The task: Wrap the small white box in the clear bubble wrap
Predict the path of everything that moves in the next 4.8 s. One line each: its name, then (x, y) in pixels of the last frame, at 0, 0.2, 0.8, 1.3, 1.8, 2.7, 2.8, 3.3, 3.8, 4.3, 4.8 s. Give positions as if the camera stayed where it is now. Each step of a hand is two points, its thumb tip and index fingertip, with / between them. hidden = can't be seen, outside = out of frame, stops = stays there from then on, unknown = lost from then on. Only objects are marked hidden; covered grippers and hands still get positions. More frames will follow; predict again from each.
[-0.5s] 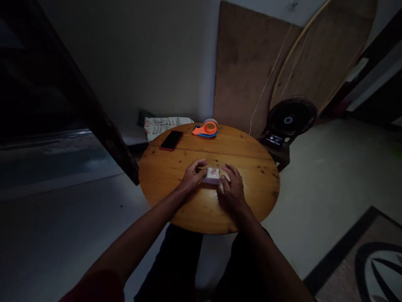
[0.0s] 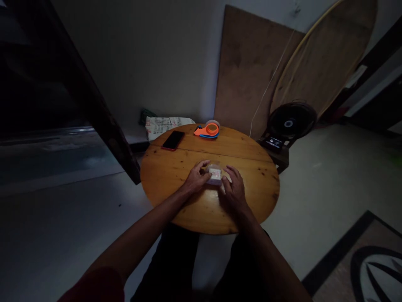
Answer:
left hand: (211, 174)/(211, 162) (207, 173)/(211, 171) (210, 178)/(213, 178) (210, 177)/(215, 176) (211, 178)/(213, 175) (211, 179)/(216, 174) (211, 179)/(216, 175) (211, 178)/(213, 177) stops
right hand: (225, 177)/(223, 169) (226, 177)/(224, 170) (216, 161)/(217, 159) (218, 164)/(216, 165) (216, 172)/(215, 173) (217, 178)/(214, 171) (217, 178)/(215, 172) (217, 179)/(213, 174) stops

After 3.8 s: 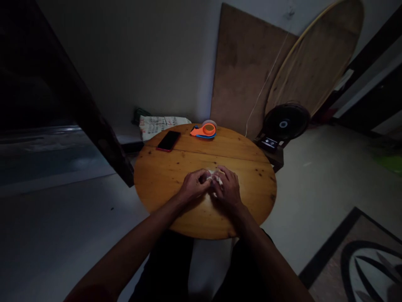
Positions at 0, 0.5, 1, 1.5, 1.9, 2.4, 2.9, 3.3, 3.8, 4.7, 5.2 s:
left hand: (210, 180)/(209, 181) (209, 180)/(209, 181) (210, 179)/(209, 181) (210, 180)/(210, 181) (208, 179)/(209, 176) (207, 179)/(210, 176) (208, 178)/(209, 177) (208, 179)/(209, 177) (206, 175)/(207, 173) (206, 178)/(212, 175) (208, 178)/(213, 176)

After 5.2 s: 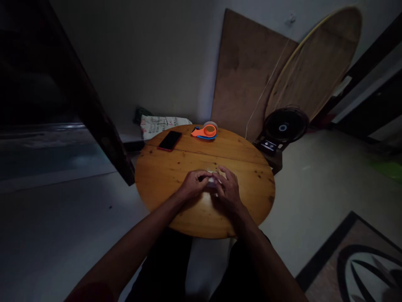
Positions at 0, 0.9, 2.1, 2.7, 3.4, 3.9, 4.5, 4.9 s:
clear bubble wrap sheet: (212, 181) (211, 180) (213, 178) (213, 179) (214, 176) (218, 173) (216, 174) (218, 169)
left hand: (208, 178)/(214, 176) (205, 173)/(206, 174) (209, 178)/(207, 176) (208, 179)/(207, 176) (208, 180)/(208, 172) (214, 184)/(212, 172) (215, 187)/(213, 177) (215, 189)/(212, 179)
right hand: (217, 181)/(212, 174) (224, 177)/(221, 176) (220, 165)/(217, 167) (217, 177)/(215, 168) (219, 163)/(218, 164) (227, 160)/(225, 160) (222, 174)/(222, 160) (224, 164)/(225, 155)

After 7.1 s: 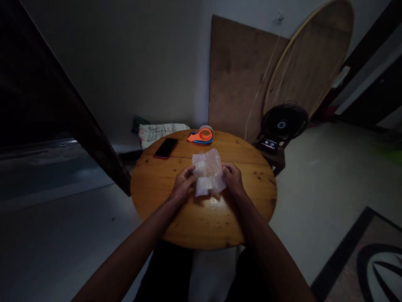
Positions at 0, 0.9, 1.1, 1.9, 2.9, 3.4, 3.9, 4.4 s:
clear bubble wrap sheet: (208, 173) (209, 176) (208, 175) (203, 171) (203, 173) (203, 174) (202, 182) (203, 181)
left hand: (199, 176)/(197, 166) (205, 182)/(200, 170) (200, 181)/(200, 173) (185, 169)/(183, 171) (196, 181)/(199, 173) (195, 187)/(200, 186) (198, 222)/(200, 225) (203, 195)/(204, 179)
right hand: (224, 168)/(221, 168) (217, 170)/(216, 171) (219, 170)/(217, 171) (226, 170)/(225, 165) stops

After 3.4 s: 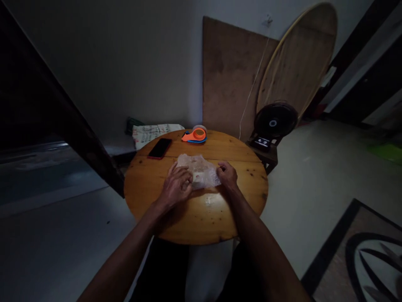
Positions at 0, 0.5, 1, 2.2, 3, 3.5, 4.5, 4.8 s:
clear bubble wrap sheet: (197, 172) (196, 180) stops
left hand: (189, 185)/(193, 184) (192, 219)/(194, 221) (197, 193)/(197, 177) (203, 185)/(200, 167) unknown

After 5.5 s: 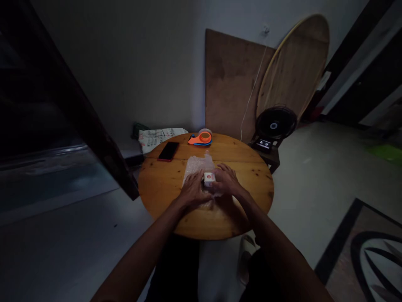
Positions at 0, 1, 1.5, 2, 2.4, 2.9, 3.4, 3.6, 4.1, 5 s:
small white box: (209, 179) (245, 174) stops
right hand: (211, 185)/(211, 173) (187, 193)/(187, 188) (212, 179)/(213, 173) (219, 187)/(216, 174) (218, 180)/(213, 173) (218, 184)/(212, 176) (220, 174)/(215, 168) stops

